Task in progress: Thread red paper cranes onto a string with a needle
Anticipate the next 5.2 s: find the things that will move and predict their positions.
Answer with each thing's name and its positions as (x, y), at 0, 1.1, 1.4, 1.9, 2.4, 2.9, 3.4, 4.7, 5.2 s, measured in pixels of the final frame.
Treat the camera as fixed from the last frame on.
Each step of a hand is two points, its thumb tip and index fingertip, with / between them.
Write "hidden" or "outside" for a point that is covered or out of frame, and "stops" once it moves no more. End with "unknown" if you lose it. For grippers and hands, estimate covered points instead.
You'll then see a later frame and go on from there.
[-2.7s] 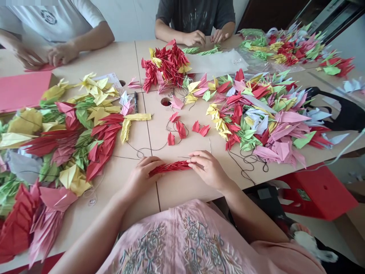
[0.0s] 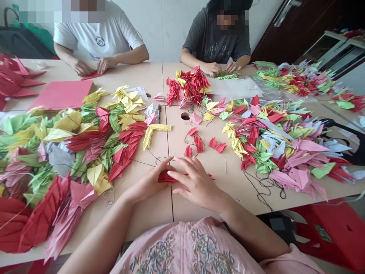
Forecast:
bundle of red paper cranes: (168, 177) (183, 170) (184, 160) (185, 90) (188, 86) hidden hidden hidden hidden
left hand: (170, 181)/(174, 158) (180, 174)/(183, 162) (171, 139)/(179, 138) (168, 136)/(171, 141) (171, 135)/(173, 143) (172, 135)/(173, 145) (177, 140)/(176, 141) (167, 155)/(170, 152) (191, 156)/(196, 150)
right hand: (174, 189)/(169, 172) (182, 175)/(180, 175) (184, 155)/(181, 160) (179, 80)/(180, 84) (178, 71)/(182, 67) (186, 66)/(186, 58) (202, 156)/(200, 144) (218, 148)/(213, 146) (213, 153)/(210, 144)

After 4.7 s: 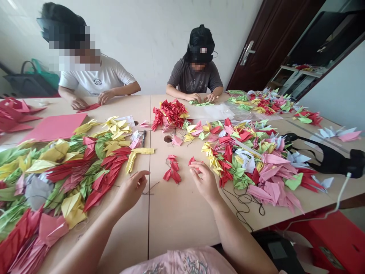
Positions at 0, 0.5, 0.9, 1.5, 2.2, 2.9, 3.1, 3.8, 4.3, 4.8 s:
red paper crane: (168, 175) (169, 176) (162, 178) (156, 173) (160, 177) hidden hidden (159, 181) hidden hidden
red paper crane: (176, 176) (176, 176) (176, 176) (176, 176) (176, 176) (176, 176) (176, 176) (176, 176) (177, 183) (175, 189)
red paper crane: (192, 161) (191, 163) (189, 165) (179, 168) (180, 171) (188, 165) stops
light red paper crane: hidden (196, 170) (193, 168) (188, 170) (189, 174) hidden hidden (198, 169) stops
black string: (154, 186) (154, 186) (154, 186) (154, 186) (154, 186) (154, 186) (154, 186) (167, 166) (177, 174) (179, 173)
left hand: (146, 179)/(150, 176) (172, 178)/(177, 171) (164, 179)/(168, 169) (163, 175)/(163, 165) (166, 188)/(173, 176) (167, 187)/(172, 177) (167, 186)/(170, 174) (165, 180)/(168, 177) (168, 182)/(169, 172) (176, 193)/(179, 181)
right hand: (192, 168)/(189, 167) (193, 173)/(190, 164) (186, 170)/(187, 156) (180, 173)/(175, 163) (188, 171)/(183, 164) (187, 166)/(185, 164) (179, 182)/(178, 174) (177, 185)/(178, 189) (183, 170)/(184, 172) (193, 170)/(192, 168)

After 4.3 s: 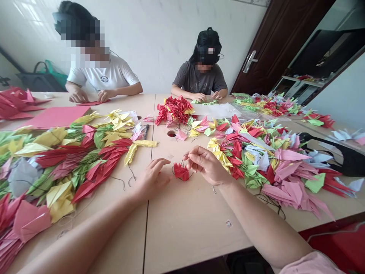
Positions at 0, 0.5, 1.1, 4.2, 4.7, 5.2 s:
red paper crane: (182, 174) (180, 179) (172, 175) (170, 203) (171, 199) (163, 172)
small red paper crane: hidden hidden (181, 188) (178, 192) (179, 177) (179, 177)
black string: (182, 162) (184, 161) (181, 156) (148, 214) (194, 172) (186, 170)
left hand: (171, 175)/(172, 164) (180, 183)/(183, 172) (170, 171)/(176, 172) unknown
right hand: (190, 155)/(191, 159) (204, 151)/(201, 152) (202, 145)/(202, 147) (188, 194)/(192, 194) (231, 133)/(229, 140) (257, 125)/(244, 140)

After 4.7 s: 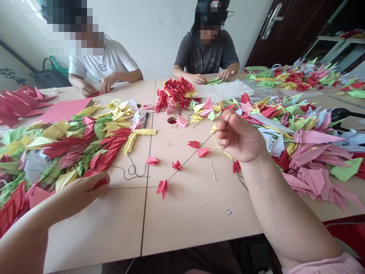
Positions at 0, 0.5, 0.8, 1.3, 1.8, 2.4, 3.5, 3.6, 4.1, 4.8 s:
red paper crane: hidden (103, 183) (115, 182) (115, 182) (115, 182) (115, 182) (115, 182) (115, 182) (127, 184) hidden
red paper crane: (163, 188) (160, 161) stops
metal needle: (213, 170) (213, 170) (213, 170) (213, 170) (194, 169) (166, 167) (167, 165) (168, 165) (181, 164) (209, 137)
black string: (185, 161) (179, 159) (181, 161) (194, 187) (190, 189) (164, 176) (158, 168) (161, 169) (167, 179) (177, 168)
right hand: (227, 113)/(226, 123) (263, 99)/(247, 122) (263, 112)/(249, 127) (251, 180)/(236, 177) (214, 170)/(207, 168) (163, 160)/(166, 160) (171, 153)/(175, 156) (173, 150)/(177, 153) (176, 145)/(179, 151) (207, 123)/(213, 124)

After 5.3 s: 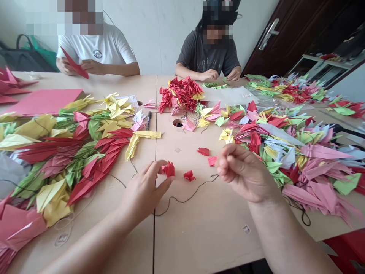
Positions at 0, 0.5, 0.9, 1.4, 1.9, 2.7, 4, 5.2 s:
red paper crane: (169, 170) (183, 155) (181, 158) (179, 157) (179, 156) (181, 159) (189, 172) (187, 171)
metal needle: (215, 164) (193, 180) (193, 172) (189, 170) (190, 169) (188, 174) hidden hidden
black string: (188, 198) (180, 203) (181, 199) (181, 198) (181, 198) (180, 197) (191, 200) (182, 198)
left hand: (172, 178)/(170, 171) (179, 148)/(177, 155) (178, 150)/(177, 154) (175, 148)/(176, 154) (174, 151)/(174, 160) (188, 172)/(176, 160) (175, 183)/(200, 187) (190, 168)/(186, 161)
right hand: (226, 158)/(225, 152) (198, 179)/(195, 181) (203, 183)/(200, 187) (200, 182)/(196, 186) (201, 179)/(198, 184) (195, 178)/(193, 183) (201, 173)/(196, 178) (199, 182)/(196, 169)

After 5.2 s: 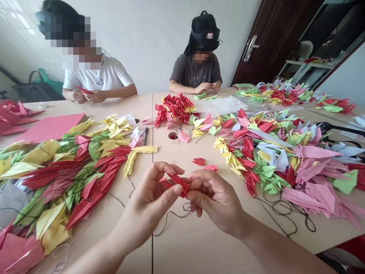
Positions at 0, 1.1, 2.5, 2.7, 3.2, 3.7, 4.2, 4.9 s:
red paper crane: (178, 185) (184, 184) (195, 238) stops
metal needle: hidden hidden (148, 166) (170, 182) (181, 189) (190, 171) (191, 175) (182, 184)
black string: (172, 212) (172, 213) (167, 206) (170, 205) (178, 212) (179, 207) (180, 205) (182, 200)
left hand: (178, 182)/(174, 175) (181, 179)/(185, 182) (129, 150)/(124, 151) (157, 165)/(159, 167) (181, 182)/(183, 183) (169, 199)/(169, 204) (174, 178)/(170, 186) (174, 176)/(173, 184)
right hand: (187, 195)/(185, 182) (188, 182)/(190, 184) (186, 203)/(186, 199) (191, 179)/(185, 173) (181, 194)/(181, 195) (187, 179)/(190, 181) (190, 177)/(191, 180) (188, 189)/(190, 191)

